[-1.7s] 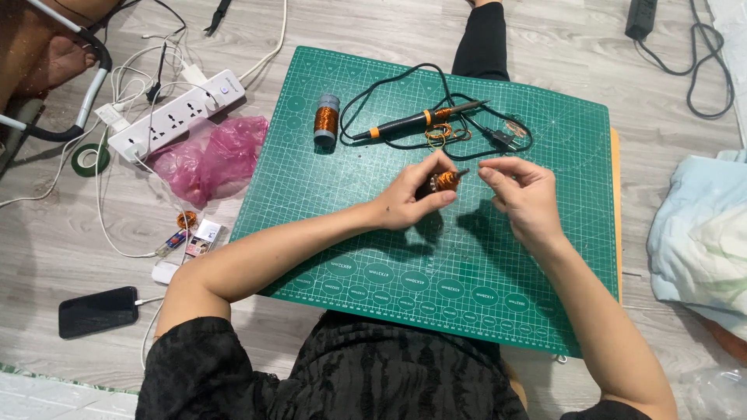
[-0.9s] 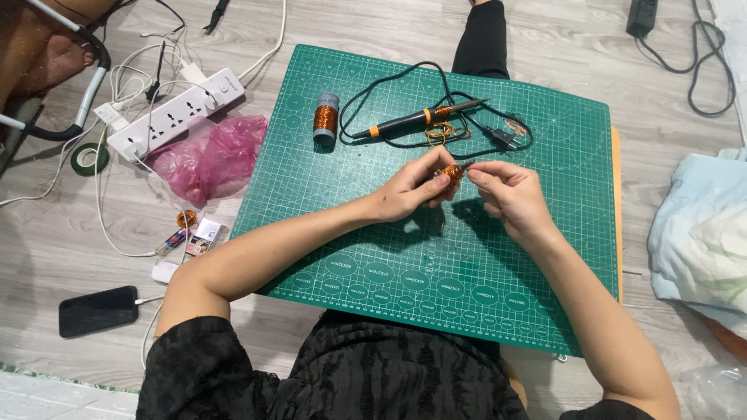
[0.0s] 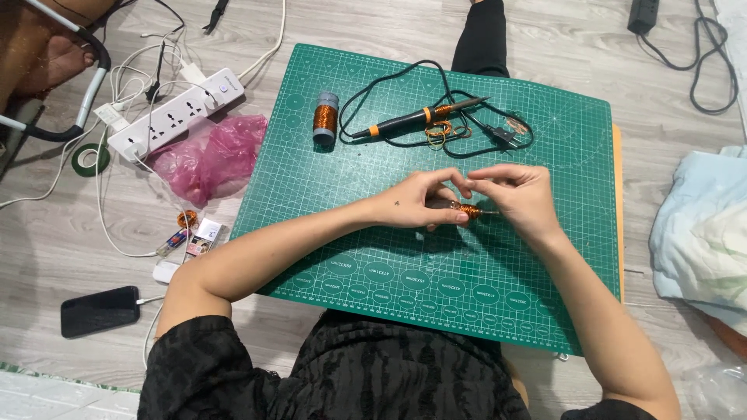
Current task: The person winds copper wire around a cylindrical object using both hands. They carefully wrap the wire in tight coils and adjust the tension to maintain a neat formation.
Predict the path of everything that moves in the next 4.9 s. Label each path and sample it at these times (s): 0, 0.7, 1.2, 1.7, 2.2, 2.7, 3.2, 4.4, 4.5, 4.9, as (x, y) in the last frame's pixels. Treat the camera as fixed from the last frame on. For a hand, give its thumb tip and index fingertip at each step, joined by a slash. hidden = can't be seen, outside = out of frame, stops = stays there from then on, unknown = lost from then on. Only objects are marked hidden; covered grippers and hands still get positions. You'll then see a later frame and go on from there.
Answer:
copper-wound motor armature: (449, 208) (446, 199) (438, 179) (438, 183) (446, 197) (444, 200) (438, 177) (448, 213) stops
left hand: (463, 216)/(467, 195) (462, 206)/(463, 193) (452, 166)/(451, 159) (444, 160)/(451, 161) (462, 191)/(462, 187) (466, 202)/(466, 194) (448, 156)/(449, 155) (468, 223)/(467, 203) (469, 225)/(469, 205) (470, 221)/(473, 211)
right hand: (465, 184)/(471, 172) (470, 181)/(471, 177) (471, 180)/(463, 177) (469, 184)/(461, 178) (468, 183)/(470, 175) (478, 179)/(476, 175) (479, 176)/(464, 173) (477, 197)/(479, 199) (479, 196)/(482, 201) (485, 194)/(484, 199)

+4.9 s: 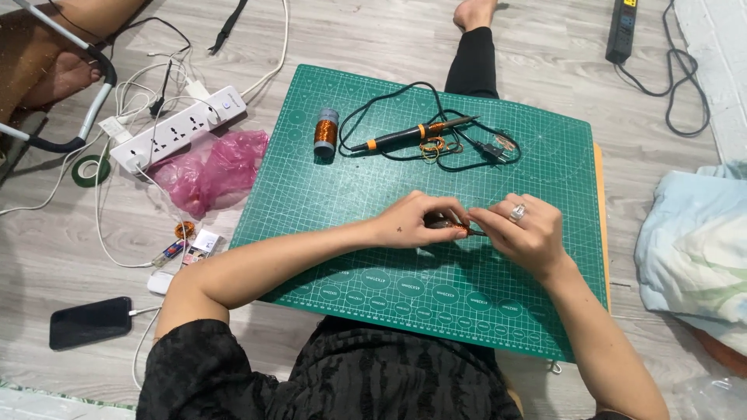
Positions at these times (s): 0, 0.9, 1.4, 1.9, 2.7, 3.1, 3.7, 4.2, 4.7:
copper-wound motor armature: (441, 225) (433, 200) (433, 200) (438, 229) (439, 228) (434, 206) (433, 207) (437, 230) (438, 228)
left hand: (463, 234)/(466, 224) (450, 186)/(454, 184) (446, 184)/(452, 183) (458, 235)/(459, 223) (462, 234)/(460, 231) (455, 201)/(456, 199) (449, 196)/(451, 196) (458, 234)/(461, 215) (463, 238)/(463, 233)
right hand: (477, 208)/(476, 213) (473, 210)/(456, 203) (476, 211)/(456, 209) (470, 220)/(469, 216) (469, 216)/(481, 219) (471, 216)/(469, 216) (472, 209)/(468, 206) (467, 216)/(487, 220) (473, 217)/(484, 222)

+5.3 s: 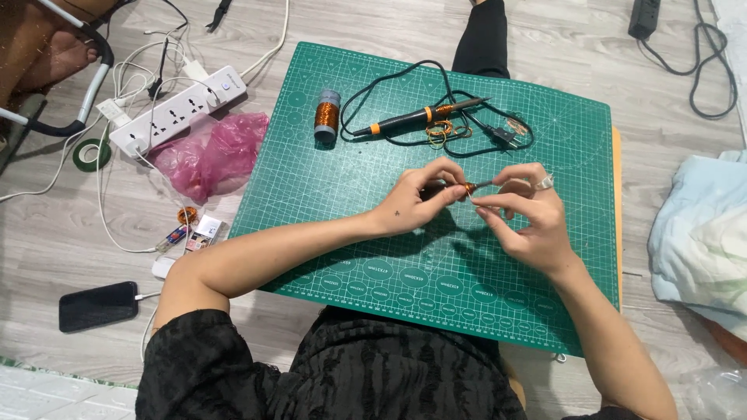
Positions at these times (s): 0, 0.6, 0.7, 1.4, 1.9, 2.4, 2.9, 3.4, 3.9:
copper-wound motor armature: (437, 191) (436, 196) (437, 198) (437, 209) (437, 195) (435, 193) (430, 200) stops
left hand: (461, 190)/(464, 183) (454, 181)/(459, 178) (455, 185)/(461, 182) (460, 213)/(457, 204) (457, 180)/(462, 186) (445, 160)/(457, 179) (451, 167)/(454, 188) (449, 165)/(451, 186) (445, 159)/(450, 182)
right hand: (481, 202)/(477, 202) (468, 202)/(464, 199) (471, 204)/(466, 201) (468, 209)/(476, 219) (474, 198)/(482, 213) (484, 190)/(485, 204) (486, 189)/(484, 195) (475, 197)/(477, 189) (471, 197)/(469, 180)

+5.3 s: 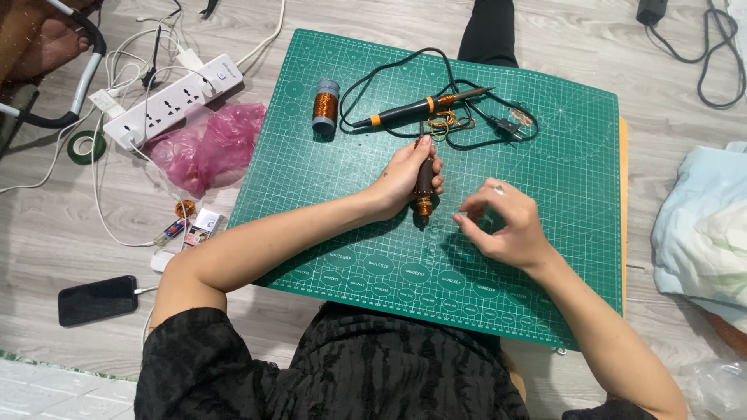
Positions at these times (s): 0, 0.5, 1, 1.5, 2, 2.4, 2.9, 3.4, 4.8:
copper-wound motor armature: (425, 178) (426, 180) (430, 182) (425, 175) (414, 164) (407, 156) (409, 162) (411, 158) (428, 178)
thin strand of copper wire: (451, 215) hidden hidden hidden (419, 200) (419, 200) (448, 187) (451, 193) (457, 183)
left hand: (423, 134)/(432, 153) (424, 134)/(433, 153) (434, 142)/(442, 161) (428, 140)/(436, 148) (395, 129)/(404, 134) (378, 124)/(390, 127) (393, 122)/(406, 129) (398, 118)/(411, 128) (439, 143)/(447, 152)
right hand: (454, 214)/(461, 212) (446, 209)/(457, 195) (476, 193)/(450, 180) (449, 219)/(446, 197) (420, 249)/(409, 226) (421, 245)/(414, 229) (457, 210)/(453, 207) (469, 192)/(469, 182) (470, 196)/(467, 184)

